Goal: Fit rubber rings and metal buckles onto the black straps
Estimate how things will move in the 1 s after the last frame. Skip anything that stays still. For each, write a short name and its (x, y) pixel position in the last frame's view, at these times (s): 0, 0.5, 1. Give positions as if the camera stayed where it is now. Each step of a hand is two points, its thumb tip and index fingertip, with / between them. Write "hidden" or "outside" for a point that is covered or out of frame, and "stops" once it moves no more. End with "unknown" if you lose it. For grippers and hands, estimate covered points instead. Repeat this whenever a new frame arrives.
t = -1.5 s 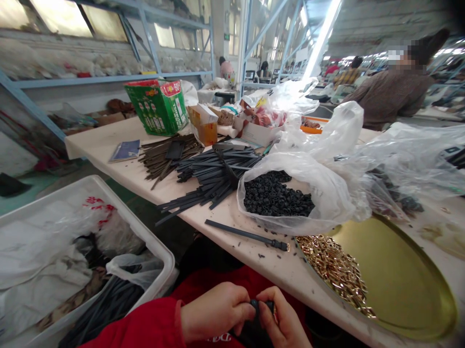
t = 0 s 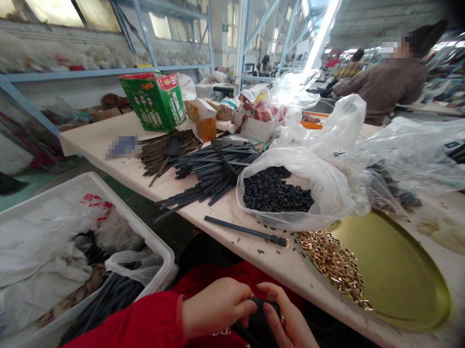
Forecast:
black strap: (256, 304) (249, 301) (242, 330)
gold metal buckle: (281, 315) (278, 305) (279, 320)
left hand: (253, 307)/(250, 328) (254, 309)/(250, 316) (248, 315)/(255, 322)
right hand: (264, 306)/(256, 291) (265, 305)/(262, 303) (262, 315)/(261, 322)

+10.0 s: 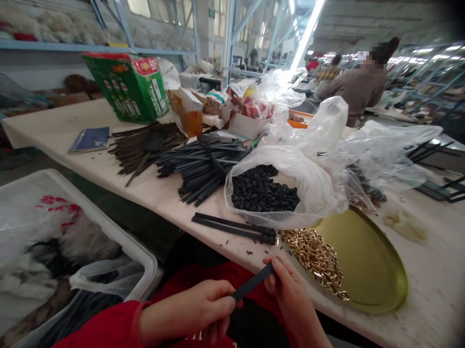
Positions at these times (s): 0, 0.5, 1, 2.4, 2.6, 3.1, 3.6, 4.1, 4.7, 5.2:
black strap: (238, 294) (239, 280) (223, 312) (245, 239) (249, 239) (250, 272) (251, 289) (253, 270) (257, 270) (264, 270)
black rubber ring: hidden hidden hidden hidden (275, 209) (257, 267) (254, 288) hidden hidden hidden
left hand: (240, 304)/(239, 313) (245, 279)/(246, 298) (239, 292)/(248, 310) (246, 242)/(248, 249) (249, 242)/(252, 252) (249, 275)/(246, 292) (250, 294)/(250, 314) (256, 275)/(253, 283) (256, 275)/(256, 288) (262, 276)/(262, 291)
right hand: (271, 260)/(262, 265) (253, 265)/(245, 266) (256, 270)/(251, 273) (278, 200)/(276, 200) (274, 213)/(277, 216) (261, 271)/(261, 264) (256, 292)/(255, 287) (285, 256)/(283, 252) (313, 241)/(312, 246) (297, 230)/(294, 230)

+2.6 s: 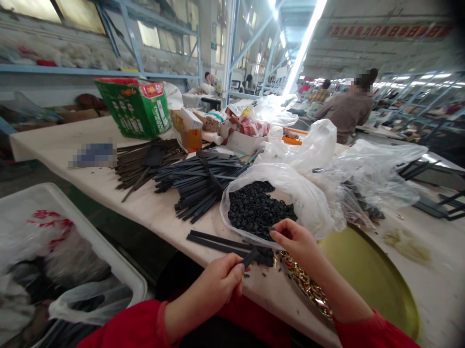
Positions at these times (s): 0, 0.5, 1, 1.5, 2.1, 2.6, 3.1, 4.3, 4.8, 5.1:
black strap: (245, 262) (246, 300) (247, 321) (249, 298) (253, 298) (261, 299) (260, 288) (245, 292) (244, 307) (239, 312)
gold metal buckle: hidden hidden hidden hidden hidden hidden (304, 264) (262, 288) (254, 300) (246, 305)
black rubber ring: (272, 229) (253, 295) (250, 320) hidden hidden hidden hidden hidden hidden hidden
left hand: (245, 266)/(247, 277) (244, 305)/(241, 325) (245, 328)/outside (251, 305)/(249, 314) (252, 305)/(252, 321) (259, 306)/(259, 325) (262, 293)/(260, 308) (242, 293)/(241, 308) (243, 312)/(242, 331) (244, 323)/(242, 318)
right hand: (270, 233)/(274, 237) (257, 300)/(257, 291) (251, 325)/(251, 319) (284, 281)/(281, 277) (312, 264)/(312, 270) (295, 251)/(293, 250) (301, 265)/(301, 269) (264, 289)/(264, 301) (257, 300)/(254, 290) (246, 309)/(243, 300)

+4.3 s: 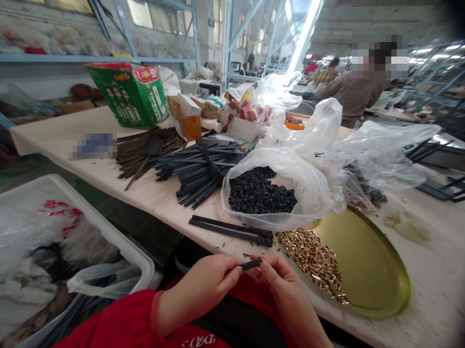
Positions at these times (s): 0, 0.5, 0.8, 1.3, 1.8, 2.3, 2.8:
black strap: (244, 267) (242, 279) (238, 283) (245, 279) (250, 284) (247, 274) (239, 246)
gold metal buckle: (260, 263) (252, 273) (244, 278) (240, 279) (243, 285) (242, 271) hidden
left hand: (241, 268)/(240, 281) (241, 283)/(241, 299) (242, 293)/(241, 289) (245, 287)/(240, 292) (247, 292)/(240, 295) (247, 281)/(241, 274) (241, 249)/(239, 256)
right hand: (261, 264)/(262, 274) (254, 273)/(252, 266) (245, 281)/(242, 274) (247, 280)/(242, 281) (249, 287)/(246, 292) (250, 278)/(244, 286) (273, 206)/(269, 205)

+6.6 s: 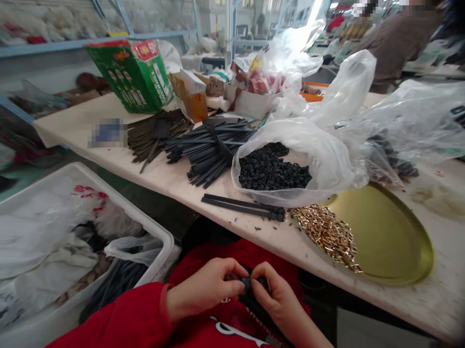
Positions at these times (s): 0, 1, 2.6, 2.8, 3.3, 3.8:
black strap: (243, 283) (240, 306) (244, 312) (245, 311) (248, 313) (244, 318)
left hand: (245, 289)/(250, 284) (238, 319)/(234, 330) (241, 323)/(244, 340) (242, 329)/outside (243, 324)/(250, 343) (242, 326)/(241, 343)
right hand: (251, 283)/(253, 289) (247, 304)/(242, 299) (254, 303)/(247, 290) (255, 307)/(247, 294) (259, 301)/(251, 290) (254, 307)/(245, 294)

